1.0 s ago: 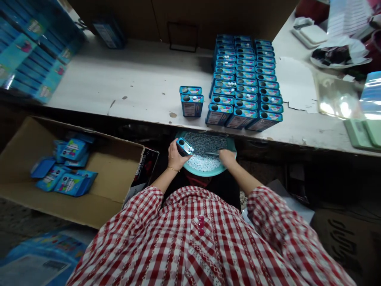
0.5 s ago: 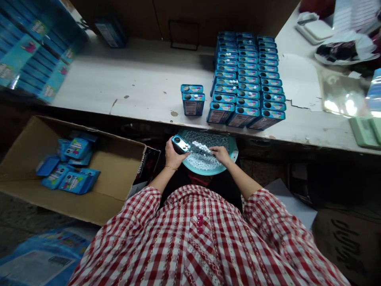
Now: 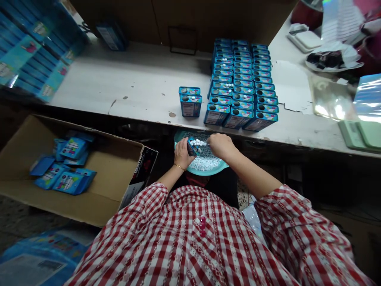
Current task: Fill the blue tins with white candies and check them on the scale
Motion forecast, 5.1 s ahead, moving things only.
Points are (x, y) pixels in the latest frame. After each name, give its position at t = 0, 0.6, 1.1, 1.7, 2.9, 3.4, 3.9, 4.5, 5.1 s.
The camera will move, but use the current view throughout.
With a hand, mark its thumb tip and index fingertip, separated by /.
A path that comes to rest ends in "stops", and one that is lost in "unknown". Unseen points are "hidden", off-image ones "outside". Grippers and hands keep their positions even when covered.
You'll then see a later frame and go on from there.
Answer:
metal scoop: (202, 143) (212, 151) (196, 149) (200, 143) (213, 140) (219, 147) (221, 150) (217, 149) (209, 154)
blue candy tin: (192, 148) (182, 148) (175, 147) (189, 148) (190, 148) (183, 114) (192, 112) (202, 69) (202, 64)
blue candy tin: (190, 106) (190, 106) (190, 106) (190, 106) (190, 106) (190, 106) (193, 102) (204, 60) (205, 50)
blue candy tin: (189, 92) (189, 92) (189, 92) (189, 92) (189, 92) (189, 92) (191, 91) (206, 50) (205, 45)
left hand: (195, 155)/(188, 138) (189, 155)/(176, 138) (184, 154)/(169, 138) (193, 156)/(185, 138) (198, 157)/(186, 139) (196, 127)/(175, 107) (190, 121)/(197, 94) (203, 77)/(211, 52) (140, 107)/(122, 87)
right hand: (212, 143)/(208, 144) (220, 153)/(216, 153) (204, 153)/(200, 151) (211, 145)/(207, 146) (226, 143)/(220, 142) (231, 151)/(224, 149) (233, 155)/(226, 153) (228, 153)/(220, 153) (215, 157)/(214, 157)

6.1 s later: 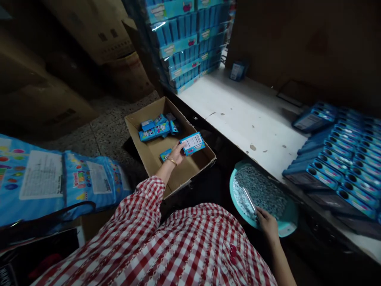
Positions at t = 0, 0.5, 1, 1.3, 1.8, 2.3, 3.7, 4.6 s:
metal scoop: (250, 200) (255, 200) (253, 194) (244, 189) (270, 196) (278, 200) (271, 192) hidden
blue candy tin: (192, 144) (224, 198) (224, 209) (237, 186) (250, 183) (250, 183) (249, 181) (247, 176)
left hand: (188, 142)/(190, 141) (224, 190)/(226, 183) (225, 208)/(227, 201) (236, 188)/(234, 178) (248, 188)/(250, 180) (245, 187)/(247, 179) (244, 185)/(250, 179) (243, 180)/(242, 171)
right hand: (255, 210)/(252, 208) (265, 213)/(258, 205) (259, 202)/(254, 199) (251, 195)/(247, 191) (286, 211)/(276, 205) (296, 213)/(285, 209) (288, 201)/(278, 198) unknown

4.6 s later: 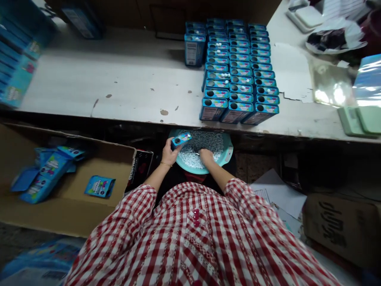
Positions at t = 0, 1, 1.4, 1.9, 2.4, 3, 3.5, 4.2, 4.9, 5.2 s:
metal scoop: hidden (197, 144) (200, 142) (200, 151) (200, 149) (197, 142) (201, 150) (200, 143) (213, 141) (218, 144)
blue candy tin: (181, 140) (186, 145) (186, 143) (180, 139) (177, 139) (186, 145) (181, 140) (184, 142) (185, 144) (194, 149)
left hand: (180, 146)/(175, 139) (183, 150)/(185, 141) (185, 148)/(184, 140) (179, 146)/(174, 139) (178, 145)/(172, 137) (183, 149)/(184, 141) (180, 147)/(176, 139) (181, 148)/(181, 140) (185, 151)/(182, 144) (193, 154)/(190, 146)

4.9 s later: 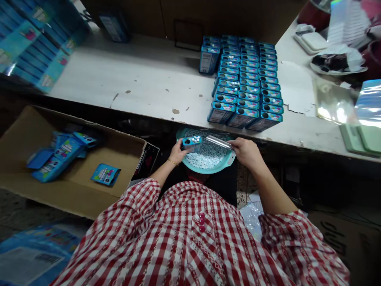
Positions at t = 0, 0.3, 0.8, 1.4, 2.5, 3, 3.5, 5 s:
metal scoop: (219, 142) (223, 146) (210, 150) (224, 150) (216, 152) (205, 152) (195, 151) (204, 152)
blue candy tin: (192, 143) (200, 149) (201, 147) (195, 101) (195, 96) stops
blue candy tin: (105, 174) (105, 174) (105, 174) (105, 174) (100, 155) (181, 183) hidden (186, 139)
left hand: (191, 150)/(189, 143) (198, 154)/(195, 146) (198, 152)/(196, 144) (193, 108)/(190, 96) (104, 153)/(110, 147) (179, 193)/(181, 178) unknown
right hand: (232, 146)/(225, 144) (234, 151)/(227, 148) (223, 153)/(217, 149) (234, 158)/(228, 155) (219, 157)/(218, 155) (209, 158)/(207, 157) (205, 157)/(200, 154) (210, 155)/(208, 157)

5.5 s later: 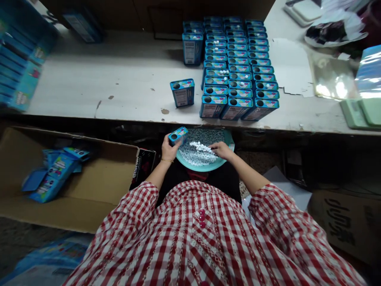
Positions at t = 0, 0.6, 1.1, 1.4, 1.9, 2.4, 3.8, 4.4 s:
metal scoop: (202, 147) (197, 139) (205, 143) (195, 154) (201, 141) (197, 140) (202, 151) (196, 141)
blue candy tin: (178, 137) (189, 142) (182, 139) (181, 137) (187, 141) (189, 141) (181, 140) (189, 143)
left hand: (181, 141)/(174, 135) (188, 147)/(188, 138) (184, 145)/(178, 138) (183, 143)/(177, 136) (187, 146)/(185, 138) (188, 146)/(187, 138) (182, 145)/(178, 138) (187, 147)/(187, 139)
right hand: (212, 152)/(206, 149) (206, 140)/(202, 139) (213, 148)/(210, 150) (206, 155)/(198, 154) (213, 144)/(205, 143) (207, 138)/(204, 140) (211, 155)/(206, 153) (205, 140)/(202, 141)

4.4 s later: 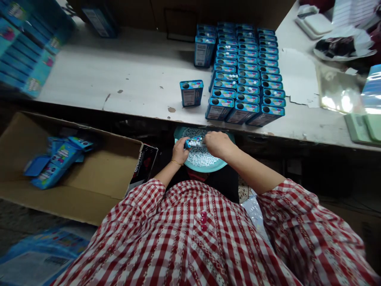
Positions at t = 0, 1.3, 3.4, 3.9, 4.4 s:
metal scoop: (199, 141) (209, 154) hidden hidden (202, 156)
blue candy tin: (192, 93) hidden (203, 50) stops
blue candy tin: (192, 143) hidden (201, 65) stops
open cardboard box: (73, 168) (73, 168) (97, 167) (2, 167) (75, 179)
right hand: (209, 141)/(205, 142) (217, 161)/(210, 160) (155, 144)/(147, 141) (160, 150)/(149, 141) (158, 155)/(148, 149)

